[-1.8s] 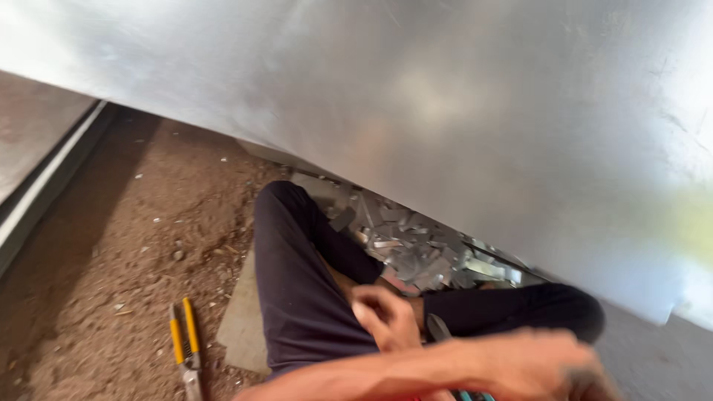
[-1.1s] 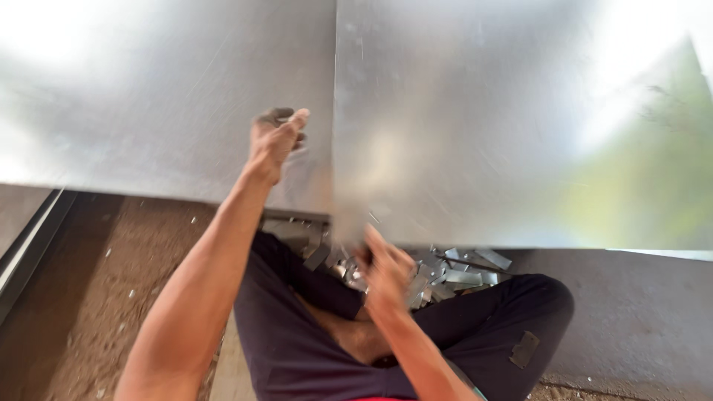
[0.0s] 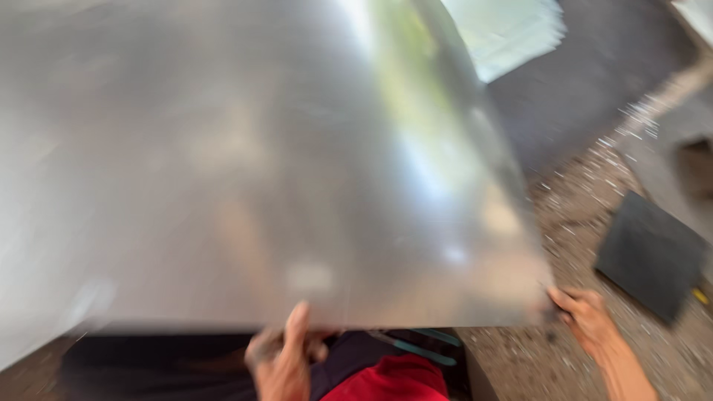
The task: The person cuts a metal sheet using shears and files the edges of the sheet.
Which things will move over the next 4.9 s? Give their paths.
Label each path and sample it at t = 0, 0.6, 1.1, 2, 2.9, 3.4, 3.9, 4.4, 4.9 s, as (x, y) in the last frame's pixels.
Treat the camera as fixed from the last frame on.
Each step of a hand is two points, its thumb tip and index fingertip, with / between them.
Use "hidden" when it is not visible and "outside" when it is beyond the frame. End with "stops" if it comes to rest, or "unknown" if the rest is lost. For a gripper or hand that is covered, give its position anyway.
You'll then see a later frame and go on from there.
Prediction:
large galvanized metal sheet: (256, 167) (262, 166) (294, 149) (323, 141) (322, 166) (319, 163) (323, 159) (296, 188) (228, 282)
teal-handled tin snips: (410, 344) (410, 344) (410, 344) (410, 344) (410, 344) (410, 344) (410, 344) (429, 280) (465, 272)
small dark notched metal plate: (423, 249) (423, 249) hidden hidden hidden (491, 188) (475, 209) (461, 228) (461, 228)
left hand: (300, 302)/(314, 320) (139, 342)/(153, 331) (369, 252)/(363, 191) (376, 240)/(391, 166) (365, 218)/(404, 166) (366, 216)/(405, 168) (366, 224)/(407, 171) (400, 220)/(400, 234) (258, 327)/(246, 323)
right hand: (553, 292)/(545, 296) (446, 211)/(447, 219) (442, 209)/(449, 201) (458, 159)/(443, 164) (440, 198)/(441, 205) (502, 188)/(478, 184) (411, 221)/(414, 211) (478, 288)/(477, 279) (501, 290)/(496, 285)

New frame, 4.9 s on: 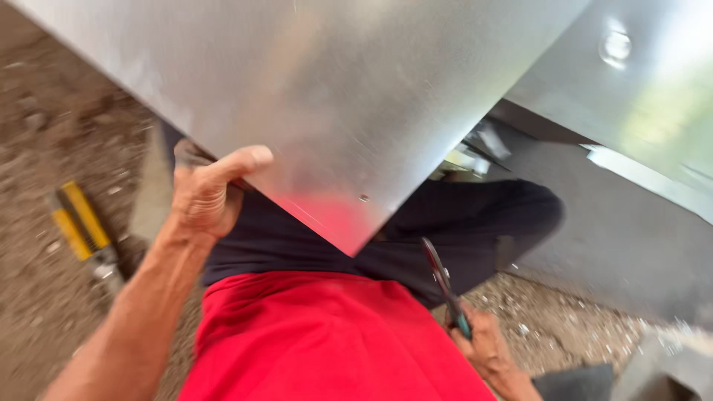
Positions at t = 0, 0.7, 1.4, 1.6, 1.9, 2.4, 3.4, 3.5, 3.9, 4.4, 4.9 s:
large galvanized metal sheet: (312, 84) (204, 78) (348, 67) (407, 73) (407, 73) (407, 73) (407, 76) (424, 86) (497, 140) (464, 134) (461, 109)
teal-handled tin snips: (448, 292) (331, 225) (458, 248) (486, 300) (509, 331) (489, 374) (532, 335) (501, 315) (453, 272) (442, 260) (463, 242)
left hand: (264, 158)/(253, 142) (262, 214)/(276, 206) (352, 187)/(359, 196) (445, 271)/(448, 295) (447, 276)/(449, 318) (426, 321)/(422, 358) (385, 185)/(379, 185) (407, 185)/(405, 181) (462, 203)/(463, 212) (440, 200)/(441, 202) (435, 202)/(436, 198)
right hand: (452, 328)/(450, 321) (389, 284)/(368, 249) (445, 322)/(418, 286) (431, 358)/(430, 343) outside (482, 377)/(483, 360) (444, 355)/(450, 336) (417, 330)/(419, 311) (399, 336)/(390, 285) (397, 320)/(391, 285) (413, 290)/(408, 275)

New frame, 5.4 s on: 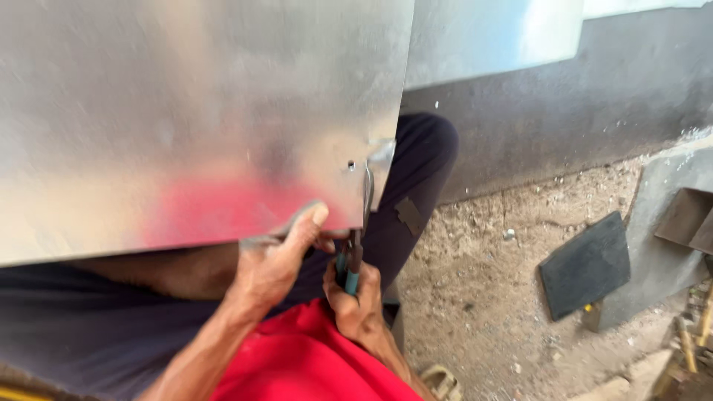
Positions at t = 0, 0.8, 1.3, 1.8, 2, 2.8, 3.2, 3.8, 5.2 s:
large galvanized metal sheet: (195, 117) (135, 84) (135, 84) (236, 64) (254, 68) (60, 126) outside outside (27, 152)
teal-handled tin snips: (355, 236) (395, 254) (399, 257) (372, 229) (376, 217) (369, 269) (273, 279) (240, 283) (370, 259)
left hand: (321, 212)/(329, 209) (393, 172)/(352, 157) (303, 207)/(314, 205) (376, 169)/(381, 165) (377, 167)/(381, 164) (259, 218)/(260, 209) (104, 311)/(84, 270) (91, 335)/(71, 271) (195, 238)/(199, 213)
right hand: (341, 286)/(329, 263) (379, 303)/(374, 297) (379, 303)/(372, 295) (335, 294)/(321, 253) (341, 284)/(328, 248) (380, 320)/(383, 318) (313, 329)/(286, 286) (274, 322)/(273, 309) (365, 326)/(354, 309)

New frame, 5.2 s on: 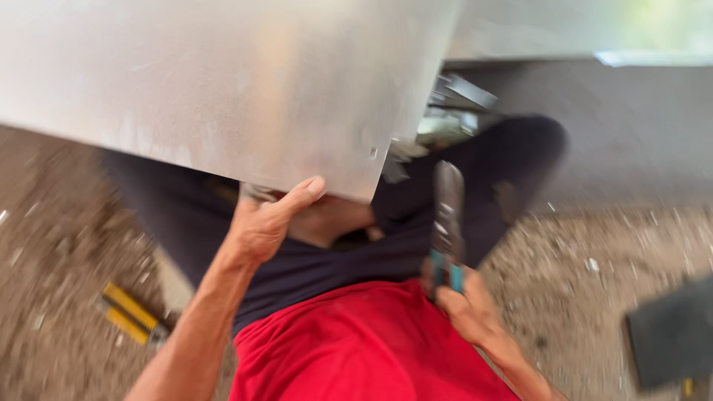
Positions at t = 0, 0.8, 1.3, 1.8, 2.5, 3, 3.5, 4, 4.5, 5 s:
large galvanized metal sheet: (239, 84) (316, 65) (302, 78) (303, 69) (300, 64) (303, 61) (298, 56) (274, 40) (293, 39) (301, 32)
teal-handled tin snips: (447, 234) (440, 212) (432, 219) (402, 201) (440, 201) (402, 220) (397, 203) (426, 257) (421, 248) (420, 245)
left hand: (321, 180)/(322, 163) (391, 144)/(395, 140) (383, 155)/(387, 151) (403, 143)/(404, 139) (393, 138)/(397, 138) (396, 143)/(394, 134) (400, 161)/(390, 166) (444, 146)/(447, 133) (452, 160)/(466, 126) (462, 140)/(455, 129)
right hand: (439, 295)/(427, 280) (428, 271)/(414, 250) (452, 275)/(442, 265) (370, 268)/(363, 234) (461, 263)/(446, 241) (383, 290)/(375, 249) (367, 253)/(368, 242) (426, 301)/(424, 290) (423, 295)/(417, 289) (421, 292)/(416, 286)

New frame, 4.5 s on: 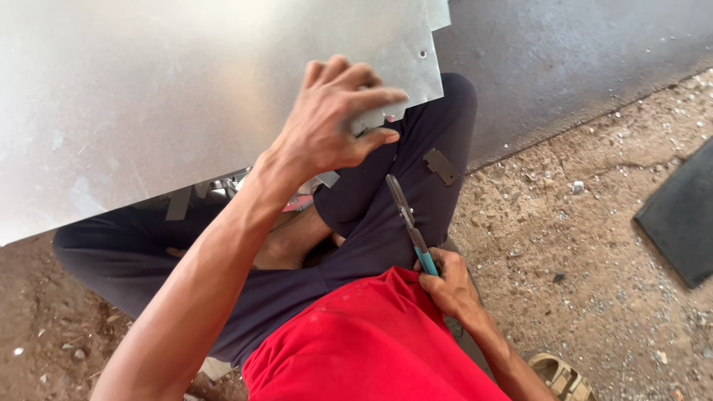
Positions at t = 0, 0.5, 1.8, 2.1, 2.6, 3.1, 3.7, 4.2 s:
large galvanized metal sheet: (195, 89) (202, 79) (186, 115) (186, 115) (196, 99) (218, 108) (223, 105) (196, 119)
teal-handled tin snips: (412, 231) (412, 228) (426, 234) (428, 230) (422, 228) (358, 196) (373, 175) (343, 178)
left hand: (391, 142)/(392, 106) (397, 120)/(386, 112) (259, 219)/(256, 190) (177, 195)/(129, 184) (78, 199)/(94, 211) (239, 170)/(263, 167) (252, 162)/(261, 156) (319, 129)/(325, 131)
right hand: (427, 275)/(422, 271) (426, 273)/(420, 268) (430, 277)/(426, 273) (437, 277)/(431, 272) (437, 271)/(429, 268) (386, 242)/(377, 225) (422, 206)/(418, 205) (329, 242)/(319, 217)

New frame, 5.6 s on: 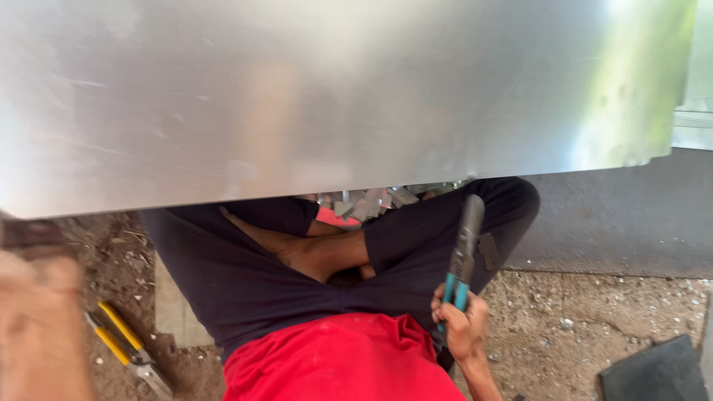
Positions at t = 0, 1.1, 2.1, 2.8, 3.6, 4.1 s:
large galvanized metal sheet: (334, 95) (163, 124) (241, 110) (222, 99) (310, 109) (337, 84)
teal-handled tin snips: (462, 262) (230, 205) (366, 191) (401, 293) (388, 319) (388, 319)
small dark notched metal plate: (489, 251) (489, 251) (489, 251) (489, 251) (468, 241) hidden
left hand: (17, 269)/(40, 256) (153, 177)/(180, 172) (363, 166)/(367, 162) (394, 188)/(382, 168) (294, 221)/(281, 240) (362, 204)/(344, 247)
right hand: (445, 307)/(436, 298) (312, 247)/(312, 241) (341, 255)/(339, 253) (422, 349)/(426, 338) (457, 249)/(472, 242) (445, 221)/(443, 213)

